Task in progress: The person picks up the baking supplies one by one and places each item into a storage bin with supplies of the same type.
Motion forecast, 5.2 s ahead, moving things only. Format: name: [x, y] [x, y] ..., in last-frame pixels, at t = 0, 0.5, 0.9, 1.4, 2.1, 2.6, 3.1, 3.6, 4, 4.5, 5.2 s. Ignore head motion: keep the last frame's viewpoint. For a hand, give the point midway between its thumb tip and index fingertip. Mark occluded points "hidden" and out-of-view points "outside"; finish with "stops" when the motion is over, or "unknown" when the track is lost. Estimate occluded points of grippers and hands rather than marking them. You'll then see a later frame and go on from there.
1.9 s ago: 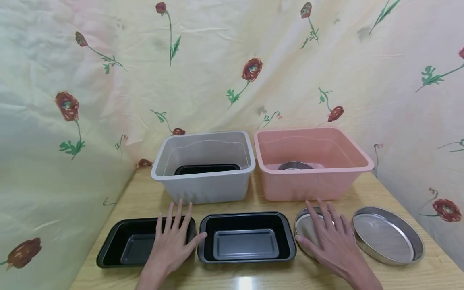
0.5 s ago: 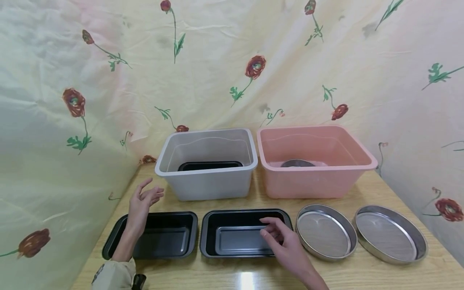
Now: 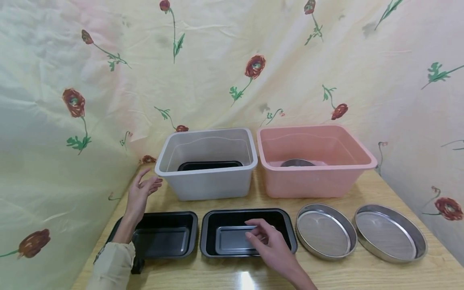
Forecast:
right hand: [252, 229] [242, 231] [236, 234] [225, 233] [213, 240] [204, 243] [201, 244] [199, 246] [199, 246] [197, 247] [194, 243]

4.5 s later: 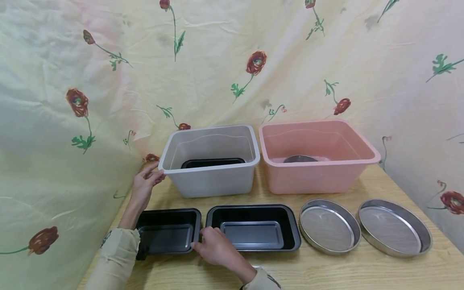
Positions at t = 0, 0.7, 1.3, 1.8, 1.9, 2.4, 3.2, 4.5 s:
black rectangular loaf pan: [157, 232] [154, 231] [154, 231] [154, 231] [154, 231] [154, 232] [163, 232] [179, 219]
right hand: [201, 244] [198, 239] [197, 241] [200, 239] [201, 239] [201, 230] [209, 223] [227, 209]

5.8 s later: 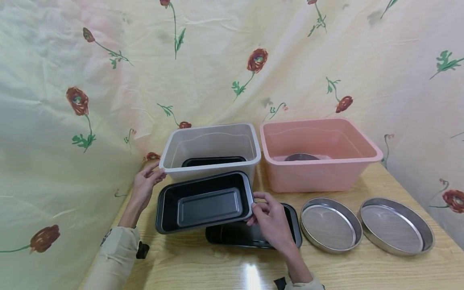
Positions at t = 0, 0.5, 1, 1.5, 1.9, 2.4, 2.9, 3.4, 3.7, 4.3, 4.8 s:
black rectangular loaf pan: [205, 202] [212, 196] [216, 186] [218, 175] [219, 173] [221, 166] [220, 159] [219, 155] [218, 152] [218, 147] [216, 145]
right hand: [258, 200] [267, 196] [274, 188] [275, 179] [276, 176] [276, 170] [274, 164] [272, 159] [270, 157] [268, 151] [265, 147]

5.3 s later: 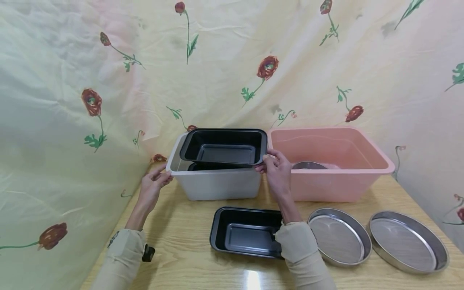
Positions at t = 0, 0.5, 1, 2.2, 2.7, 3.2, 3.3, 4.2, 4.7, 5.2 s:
black rectangular loaf pan: [224, 147] [221, 147] [218, 156] [221, 164] stops
right hand: [272, 152] [264, 149] [250, 151] [272, 164] [278, 175] [286, 181] [288, 183] [301, 200] [308, 209] [313, 215]

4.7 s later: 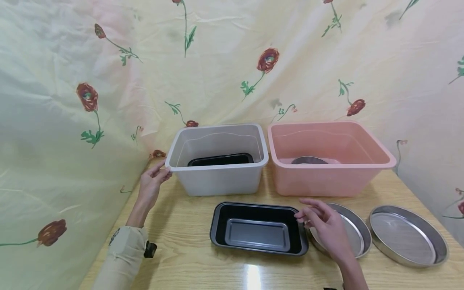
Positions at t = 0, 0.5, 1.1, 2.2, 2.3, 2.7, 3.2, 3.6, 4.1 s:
right hand: [308, 205] [313, 211] [319, 220] [323, 234] [323, 235] [320, 240] [315, 243] [314, 243] [311, 242]

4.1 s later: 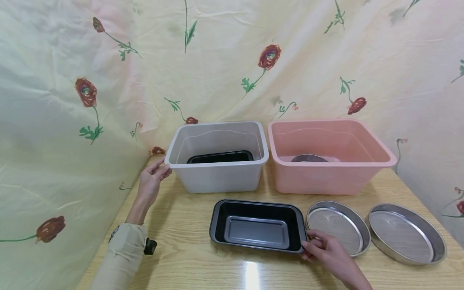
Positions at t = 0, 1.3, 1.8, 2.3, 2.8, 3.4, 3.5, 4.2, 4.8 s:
black rectangular loaf pan: [258, 226] [259, 223] [260, 221] [260, 218] [258, 212] [256, 206] [255, 204] [250, 194] [246, 179]
right hand: [310, 240] [314, 231] [315, 229] [317, 225] [316, 221] [315, 215] [313, 213] [309, 204] [305, 190]

